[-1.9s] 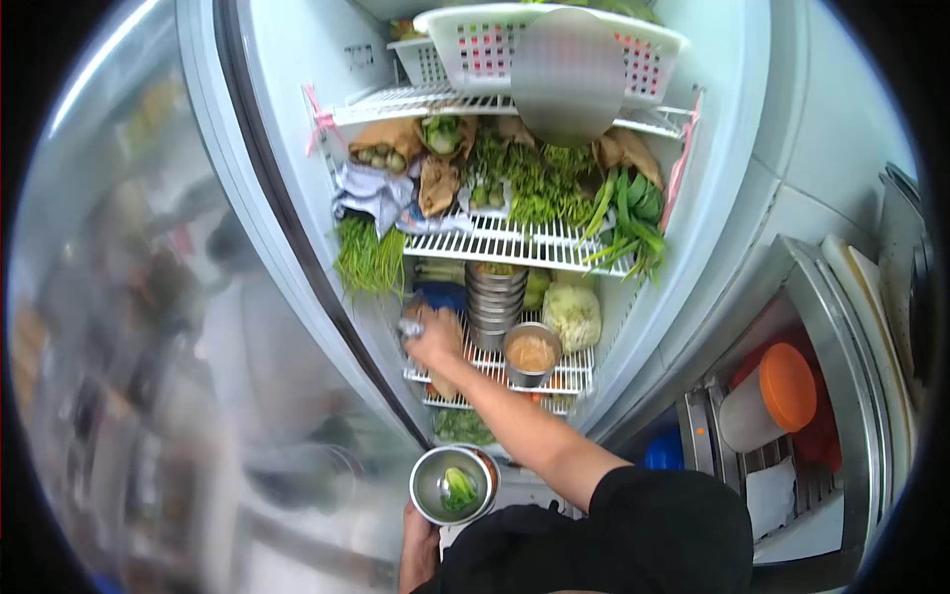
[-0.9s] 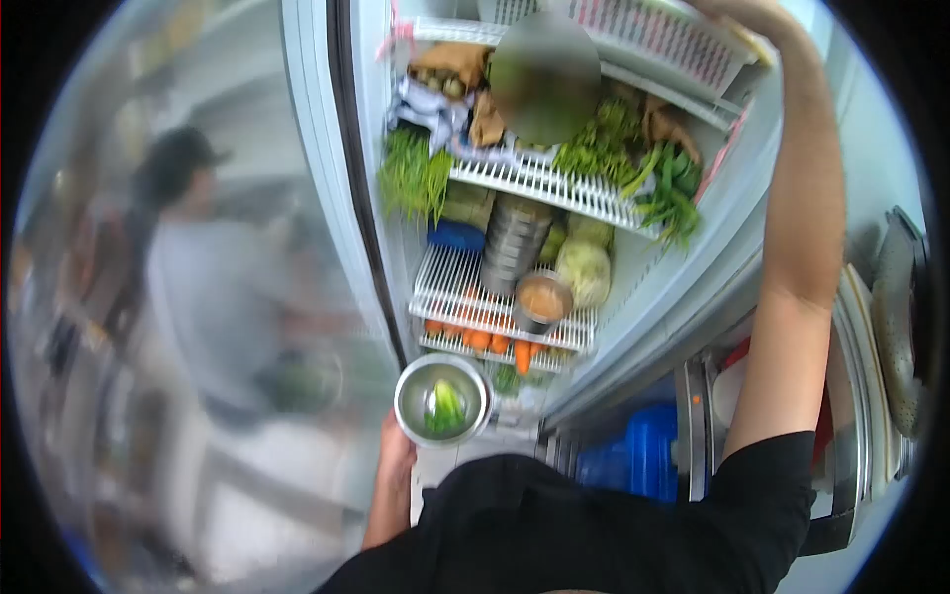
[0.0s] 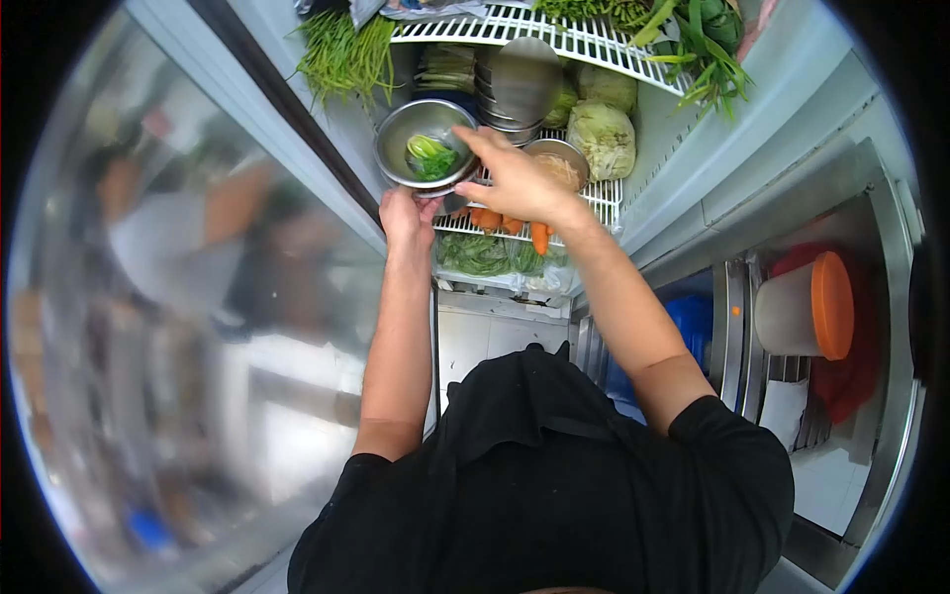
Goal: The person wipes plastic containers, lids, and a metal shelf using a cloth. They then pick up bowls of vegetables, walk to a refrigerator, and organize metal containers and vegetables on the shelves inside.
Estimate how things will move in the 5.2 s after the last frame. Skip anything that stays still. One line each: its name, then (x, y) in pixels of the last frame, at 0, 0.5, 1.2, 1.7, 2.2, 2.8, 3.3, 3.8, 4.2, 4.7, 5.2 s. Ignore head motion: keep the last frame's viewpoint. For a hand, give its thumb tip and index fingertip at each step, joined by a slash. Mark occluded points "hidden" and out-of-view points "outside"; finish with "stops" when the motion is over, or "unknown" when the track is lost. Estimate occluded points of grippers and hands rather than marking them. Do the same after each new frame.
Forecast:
stacked steel bowls with bok choy: (427, 147) (457, 129) (447, 131) (416, 132) stops
stack of four steel containers with yellow chopped chilies: (514, 95) (514, 95) (514, 95) (524, 100) (527, 88) (535, 83) (570, 97) (529, 89) stops
small steel cup of light brown food: (557, 168) (557, 168) (564, 174) (552, 199) stops
left hand: (409, 177)/(411, 176) (400, 163)/(411, 160) (404, 171)/(413, 169) (427, 176)/(425, 173) (532, 155)/(494, 115) (531, 158)/(491, 120) (518, 169)/(488, 128) (527, 171)/(494, 129) (525, 167)/(491, 124) (518, 162)/(492, 117) (517, 165)/(493, 124)
right hand: (465, 183)/(465, 128) (472, 175)/(476, 125) (568, 159)/(587, 124) (517, 113)/(549, 74) (511, 111)/(553, 70) (517, 88)/(572, 51) (553, 117)/(605, 87) (514, 114)/(555, 69) (520, 126)/(555, 74) stops

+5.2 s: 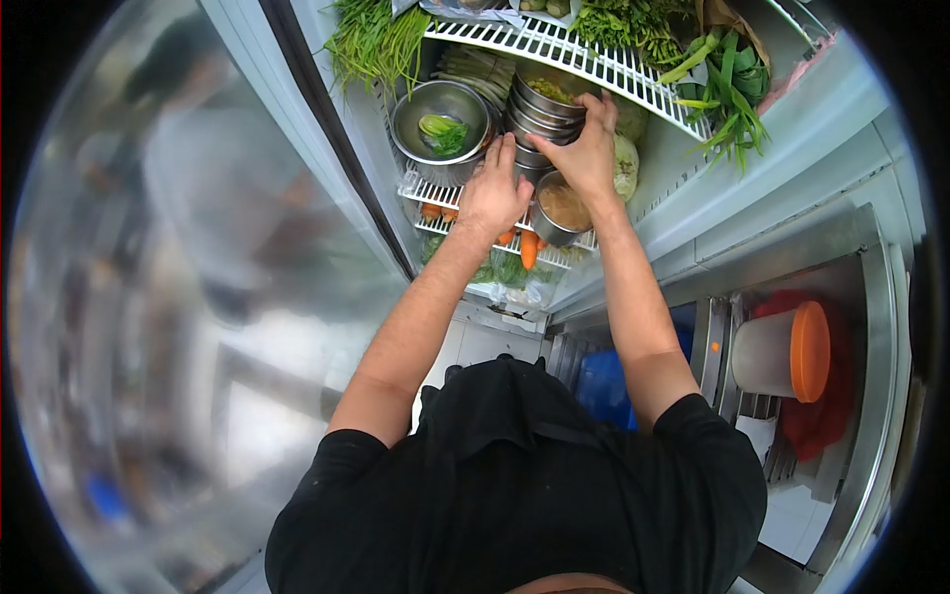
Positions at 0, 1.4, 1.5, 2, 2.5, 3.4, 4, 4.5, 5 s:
stack of four steel containers with yellow chopped chilies: (545, 108) (603, 158) (600, 166) (629, 206) (648, 240) (691, 236) (665, 251) (672, 222) (751, 5)
stack of two steel containers with chopped greens: (530, 156) (541, 130) (542, 128) (557, 124) (546, 136) hidden hidden hidden hidden
left hand: (522, 180)/(506, 135) (520, 159)/(521, 142) (524, 159)/(522, 140) (537, 159)/(529, 132) (532, 155)/(521, 132) (384, 97)/(321, 36) unknown
right hand: (536, 138)/(582, 97) (587, 202)/(658, 165) (584, 219)/(658, 178) (611, 282)/(715, 230) (628, 290)/(706, 258) (664, 316)/(773, 269) (636, 332)/(747, 267) (643, 308)/(760, 238) unknown

